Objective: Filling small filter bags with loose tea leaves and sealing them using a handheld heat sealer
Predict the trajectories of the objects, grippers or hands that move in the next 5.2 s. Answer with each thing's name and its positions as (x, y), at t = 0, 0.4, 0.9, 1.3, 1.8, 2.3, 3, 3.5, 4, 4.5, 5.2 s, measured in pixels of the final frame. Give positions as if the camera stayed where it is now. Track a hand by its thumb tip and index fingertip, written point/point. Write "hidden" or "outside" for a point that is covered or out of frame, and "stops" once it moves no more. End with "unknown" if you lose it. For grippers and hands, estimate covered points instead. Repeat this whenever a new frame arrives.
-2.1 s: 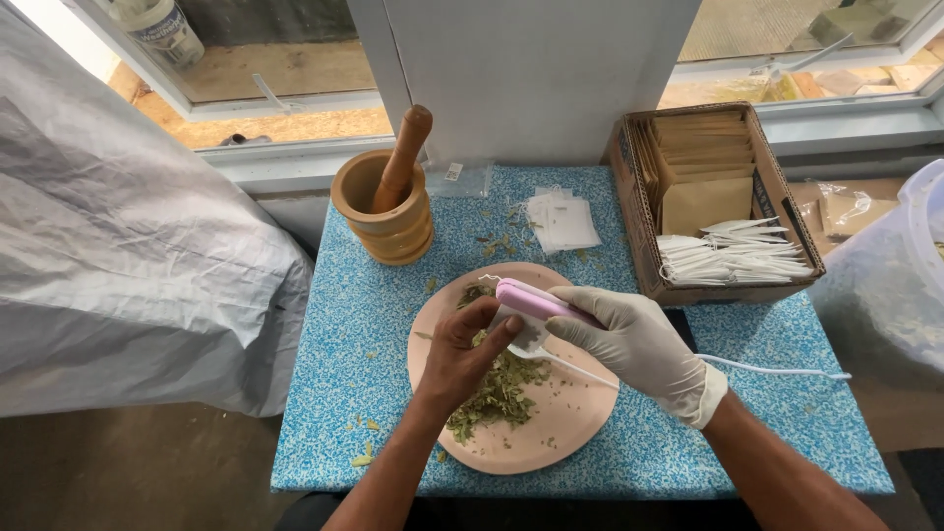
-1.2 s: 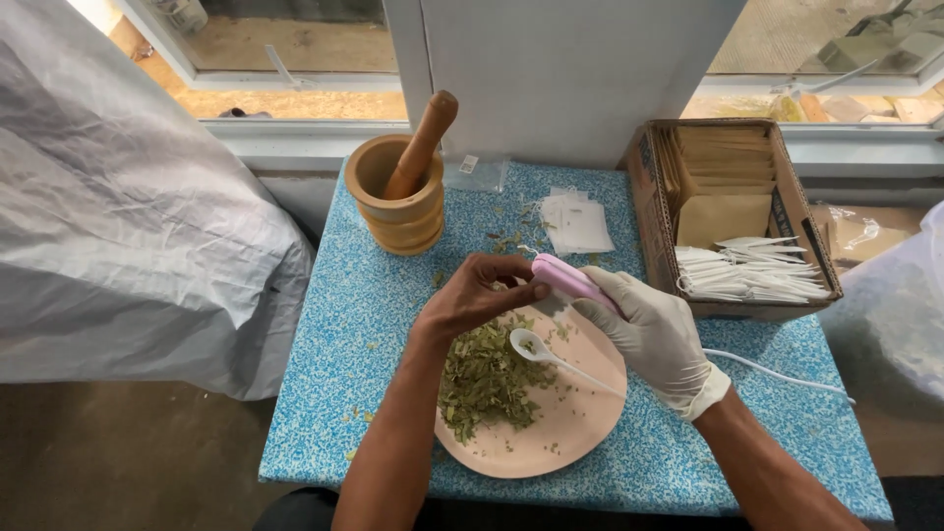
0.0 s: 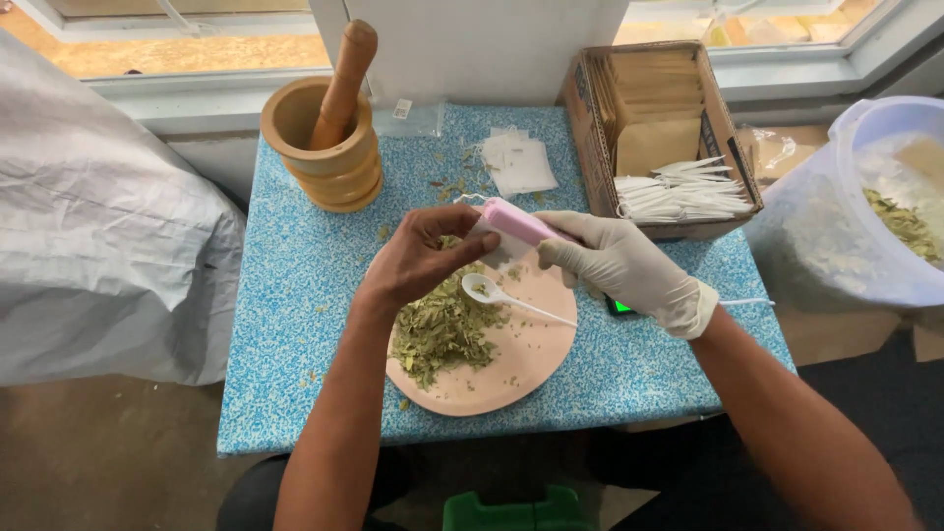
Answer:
pink handheld heat sealer: (549, 237) (734, 271) (749, 332) (753, 356) (746, 329) (737, 293) stops
white filter tea bag: (500, 243) (453, 222) (478, 223) (512, 240) (518, 258) (510, 256) (579, 186) (635, 181) hidden hidden hidden
left hand: (498, 237)/(500, 233) (444, 236)/(448, 234) (459, 237)/(467, 225) (493, 256)/(496, 250) (504, 272)/(512, 264) (507, 274)/(514, 268) (459, 244)/(467, 228) (420, 244)/(433, 234) (425, 209)/(438, 201) (400, 207)/(411, 196) (394, 205)/(406, 191)
right hand: (541, 247)/(540, 218) (705, 269)/(689, 232) (731, 349)/(752, 313) (736, 374)/(764, 324) (617, 279)/(607, 184) (496, 265)/(470, 200) (607, 166)/(583, 163) (634, 162)/(635, 155) (618, 138)/(623, 145) (535, 195)/(524, 165) (529, 179)/(530, 170)

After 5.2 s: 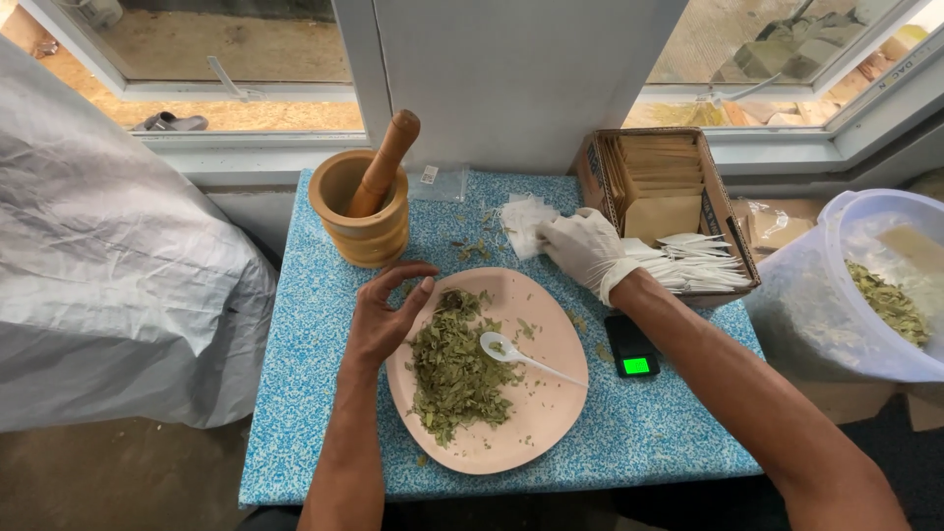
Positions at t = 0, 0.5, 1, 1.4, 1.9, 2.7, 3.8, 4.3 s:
white filter tea bag: (528, 221) (550, 193) (551, 182) (525, 226) (533, 215) (503, 325) (520, 327) (503, 352)
left hand: (427, 276)/(438, 263) (432, 273)/(440, 262) (431, 275)/(438, 265) (430, 276)/(435, 266) (456, 280)/(464, 266) (499, 292)/(482, 330) (527, 341)/(495, 297) (508, 341)/(506, 316)
right hand: (543, 245)/(543, 237) (562, 188)/(563, 187) (556, 183)/(562, 178) (534, 238)/(538, 237) (538, 203)/(536, 207) (506, 330)/(504, 313) (523, 334)/(527, 334) (527, 342)/(520, 308)

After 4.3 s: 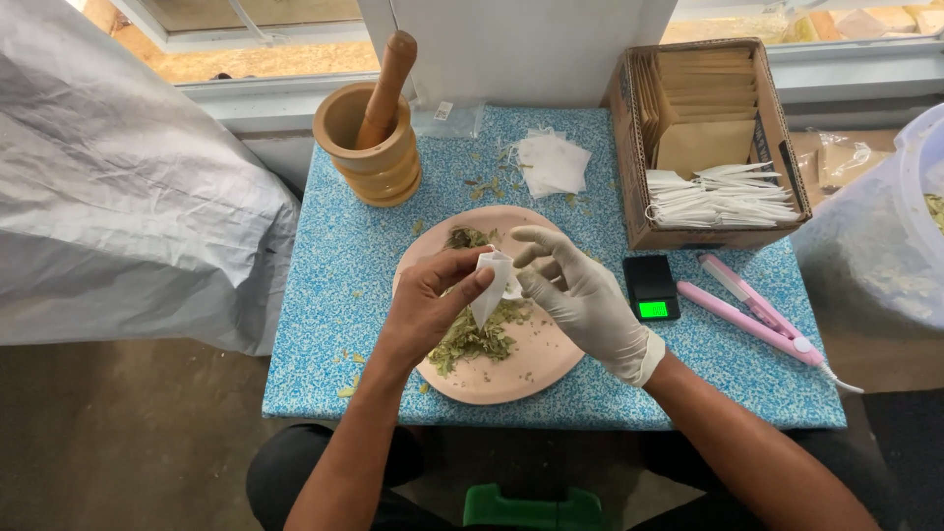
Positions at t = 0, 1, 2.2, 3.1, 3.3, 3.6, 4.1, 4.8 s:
white filter tea bag: (493, 283) (502, 292) (469, 280) (455, 267) (454, 266) (447, 264) (460, 279) (493, 292)
white plastic spoon: (536, 301) (536, 301) (536, 301) (530, 294) (533, 292) (559, 320) (523, 304) (553, 270)
left hand: (495, 271)/(498, 247) (500, 286)/(510, 300) (482, 291)/(484, 243) (469, 282)/(461, 226) (468, 278)/(458, 224) (461, 276)/(451, 222) (474, 294)/(465, 239) (499, 312)/(496, 255)
right hand: (517, 274)/(513, 239) (532, 263)/(517, 286) (547, 273)/(522, 261) (545, 302)/(554, 296) (552, 289)/(558, 292) (580, 294)/(583, 312) (534, 300)/(538, 296) (570, 265)/(567, 264)

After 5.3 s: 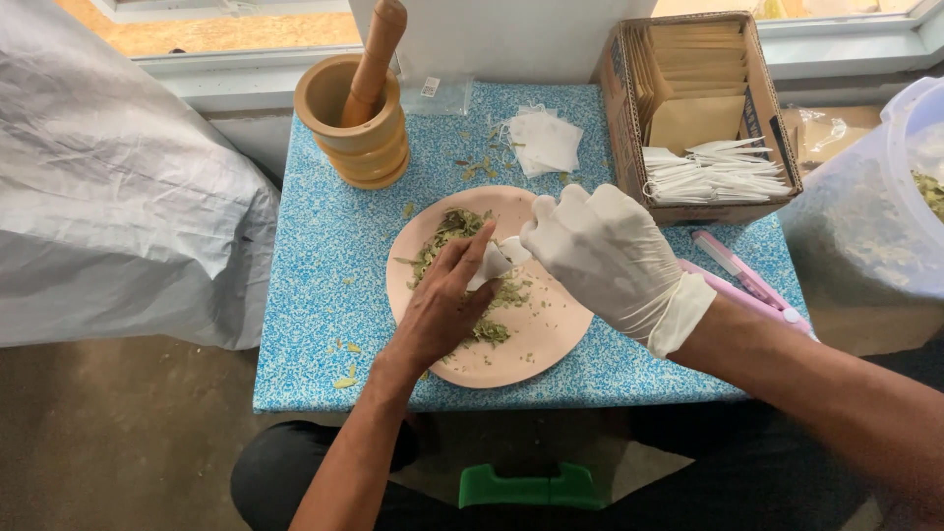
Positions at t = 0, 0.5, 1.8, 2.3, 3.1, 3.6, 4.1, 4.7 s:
white filter tea bag: (490, 264) (485, 253) (492, 254) (499, 246) (427, 242) (417, 233) (435, 246) (449, 261)
white plastic spoon: (522, 246) (521, 214) hidden hidden (495, 265) (529, 261) (528, 274) (530, 262)
left hand: (498, 285)/(491, 222) (463, 260)/(471, 225) (470, 251)/(473, 237) (479, 246)/(487, 212) (439, 261)/(406, 178) (422, 255)/(411, 184) (428, 267)/(445, 219) (456, 269)/(455, 238)
right hand: (554, 217)/(557, 235) (566, 185)/(573, 217) (511, 245)/(509, 242) (515, 241)/(515, 238) (482, 244)/(483, 224) (545, 262)/(547, 261) (554, 245)/(555, 275) (543, 260)/(533, 258)

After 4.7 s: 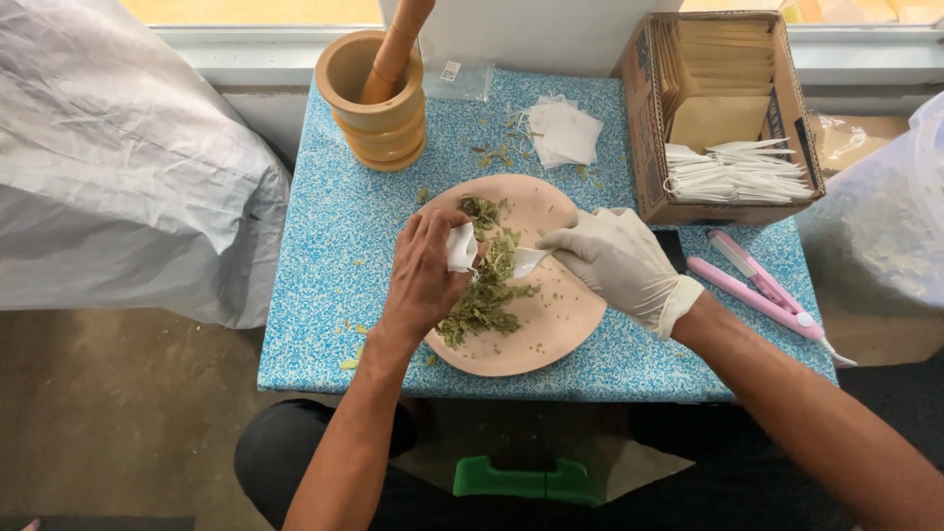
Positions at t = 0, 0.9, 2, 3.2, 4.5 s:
white filter tea bag: (462, 248) (497, 265) (474, 242) (464, 247) (423, 217)
white plastic spoon: (543, 254) (546, 243) (583, 210) (565, 232) (566, 208)
left hand: (468, 257)/(469, 225) (505, 298)/(496, 241) (498, 255)/(487, 225) (485, 266)/(477, 218) (453, 228)/(437, 194)
right hand: (556, 253)/(546, 251) (560, 236)/(549, 236) (595, 203)/(611, 204) (583, 234)/(576, 229) (585, 194)/(599, 222)

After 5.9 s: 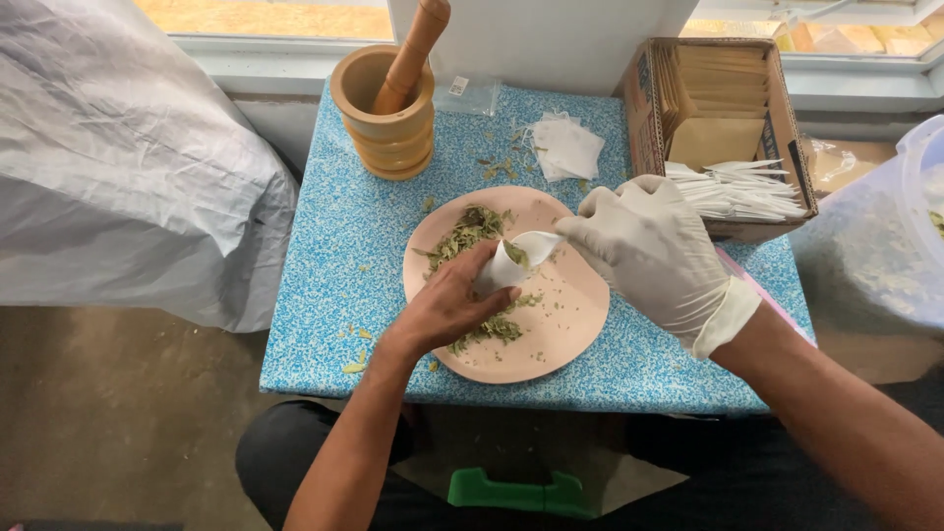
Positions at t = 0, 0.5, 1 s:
white filter tea bag: (501, 268) (495, 253) (498, 233)
white plastic spoon: (556, 237) (586, 212) (552, 289)
left hand: (510, 297)/(512, 253) (481, 280)/(495, 239) (495, 266)/(497, 207)
right hand: (571, 226)/(573, 232) (606, 218)/(604, 212) (558, 299)/(569, 292)

